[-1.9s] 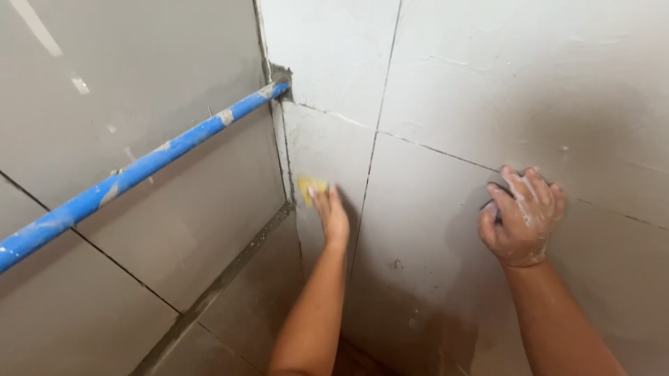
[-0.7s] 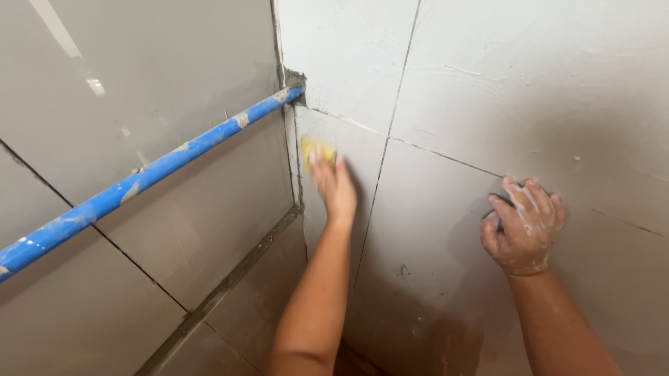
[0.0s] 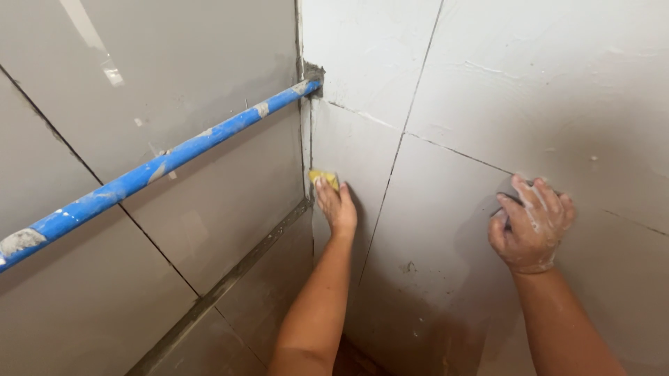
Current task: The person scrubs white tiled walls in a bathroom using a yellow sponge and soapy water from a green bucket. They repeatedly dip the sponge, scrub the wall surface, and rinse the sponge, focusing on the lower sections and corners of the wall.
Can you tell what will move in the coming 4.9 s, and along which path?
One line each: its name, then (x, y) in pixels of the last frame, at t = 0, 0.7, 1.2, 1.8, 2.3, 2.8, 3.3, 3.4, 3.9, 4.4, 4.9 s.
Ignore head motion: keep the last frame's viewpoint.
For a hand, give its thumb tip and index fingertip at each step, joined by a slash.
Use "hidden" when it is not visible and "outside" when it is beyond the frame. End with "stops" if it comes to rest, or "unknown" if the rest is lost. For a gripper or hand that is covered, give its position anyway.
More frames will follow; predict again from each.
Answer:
yellow sponge with green scouring side: (324, 180) (343, 213) (367, 231) (425, 260) (326, 355) outside outside outside outside outside outside
left hand: (342, 184)/(320, 178) (360, 213)/(342, 211) (385, 236)/(361, 229) (428, 264)/(419, 259) (312, 370)/(311, 357) outside outside outside outside outside outside
right hand: (507, 211)/(500, 201) (501, 209)/(496, 197) (490, 237)/(485, 227) (472, 272)/(466, 263) (360, 332)/(351, 322) outside outside outside outside outside outside

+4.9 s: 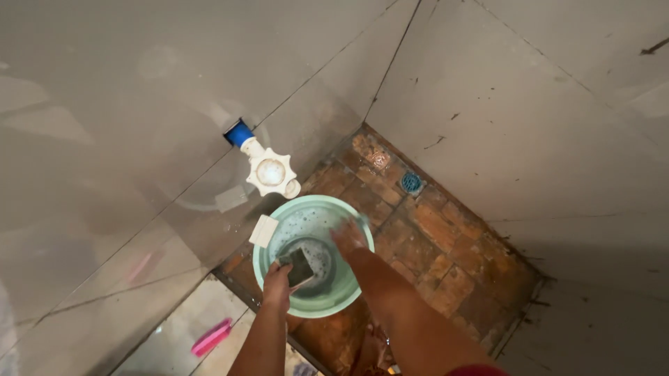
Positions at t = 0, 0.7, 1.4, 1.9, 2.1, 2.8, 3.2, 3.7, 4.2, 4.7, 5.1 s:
yellow sponge with green scouring side: (296, 267) (292, 258) (343, 247) (469, 212) (524, 222) outside outside outside outside outside outside
green plastic water dipper: (309, 262) (330, 246) (461, 295) outside outside outside hidden hidden hidden hidden hidden
left hand: (289, 265)/(289, 259) (285, 258)/(281, 250) (336, 246)/(326, 219) (486, 234)/(477, 217) (534, 244)/(528, 229) outside outside outside/(661, 375) outside outside outside
right hand: (340, 241)/(330, 227) (356, 256)/(356, 254) (471, 310)/(467, 301) (610, 367)/(615, 357) outside outside outside outside unknown

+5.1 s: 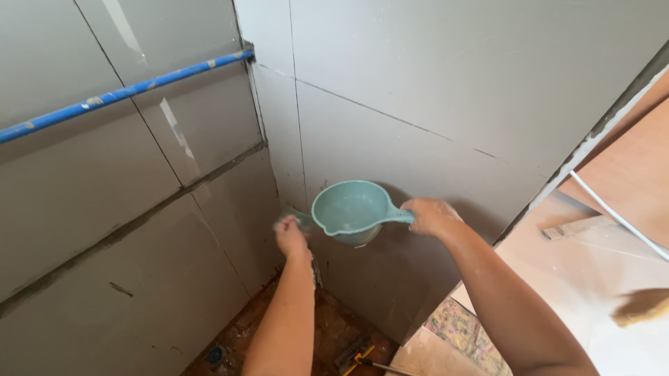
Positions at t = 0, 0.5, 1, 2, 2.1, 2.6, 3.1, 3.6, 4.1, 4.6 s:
yellow sponge with green scouring side: (296, 221) (352, 167) (428, 93) (434, 157) (409, 144) (505, 182) (377, 130) (364, 97) (379, 101) (329, 98)
green plastic water dipper: (351, 211) (336, 255) (346, 252) (368, 261) (366, 260) (407, 278) (397, 256) (389, 248) (377, 237) (341, 218)
left hand: (292, 220)/(294, 217) (340, 258)/(343, 249) (436, 123)/(428, 95) (448, 175)/(431, 153) (438, 161)/(416, 141) (491, 208)/(513, 189) (401, 133)/(374, 127) (386, 104)/(360, 99) (404, 115)/(377, 98) (350, 113)/(327, 101)
right hand: (414, 228)/(403, 213) (402, 266)/(384, 255) (419, 264)/(399, 251) (421, 273)/(408, 261) (430, 274)/(409, 262) (439, 281)/(423, 258) (437, 272)/(423, 258) (435, 261)/(420, 252) (421, 251)/(408, 243) (376, 226)/(365, 219)

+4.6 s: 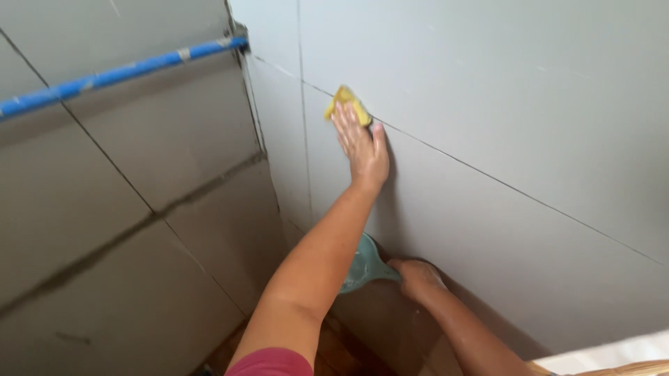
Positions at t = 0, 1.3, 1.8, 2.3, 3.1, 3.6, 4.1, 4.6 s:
yellow sponge with green scouring side: (347, 108) (307, 169) (297, 95) (349, 139) (334, 134) (357, 281) (341, 288) hidden
green plastic water dipper: (358, 263) (317, 250) (326, 138) (357, 257) (360, 276) (363, 265) (350, 279) (340, 277)
left hand: (374, 130)/(344, 112) (306, 163)/(304, 152) (303, 99)/(301, 95) (369, 160)/(347, 139) (352, 145)/(329, 132) (352, 266)/(355, 240) (325, 282)/(328, 265) (314, 269)/(323, 257)
right hand: (402, 278)/(387, 265) (397, 245)/(375, 233) (410, 172)/(400, 153) (421, 278)/(401, 259) (422, 308)/(407, 285) (424, 306)/(408, 279) (359, 293)/(359, 274) (321, 289)/(331, 269)

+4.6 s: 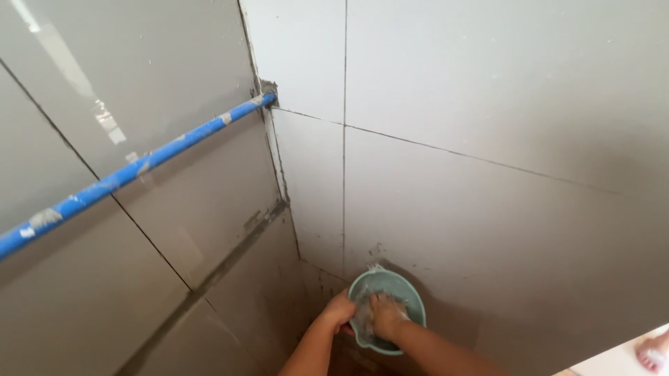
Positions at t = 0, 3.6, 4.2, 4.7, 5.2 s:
yellow sponge with green scouring side: hidden hidden (304, 10) (346, 54) (386, 96)
green plastic water dipper: (387, 309) (363, 236) (368, 233) (371, 234) (406, 254)
left hand: (359, 307)/(362, 292) (323, 226)/(332, 218) (326, 224)/(336, 212) (331, 224)/(340, 212) (366, 233)/(376, 227)
right hand: (369, 326)/(374, 303) outside (314, 28)/outside outside (398, 107)/(380, 87)

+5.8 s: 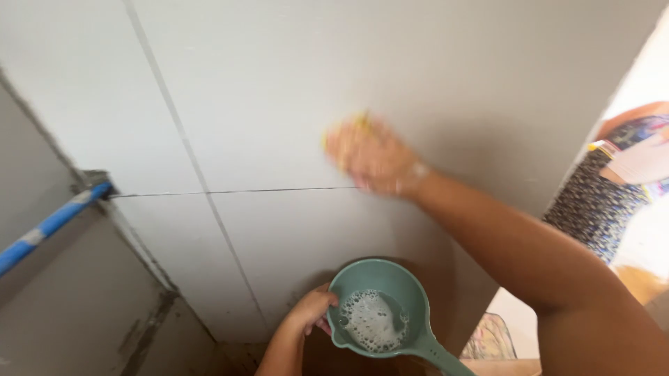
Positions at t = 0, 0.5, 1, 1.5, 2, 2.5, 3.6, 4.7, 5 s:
yellow sponge with green scouring side: (352, 139) (396, 154) (438, 169) (479, 183) (456, 171) (389, 173) (320, 273) (274, 248) (251, 223)
green plastic water dipper: (378, 308) (419, 313) (446, 305) (469, 316) (465, 317) (402, 342) outside outside outside
left hand: (336, 300)/(343, 288) (376, 303)/(378, 287) (405, 297)/(405, 283) (429, 304)/(430, 292) (425, 314)/(426, 299) (367, 347)/(366, 329) outside outside outside
right hand: (357, 154)/(343, 131) (414, 68)/(401, 32) unknown

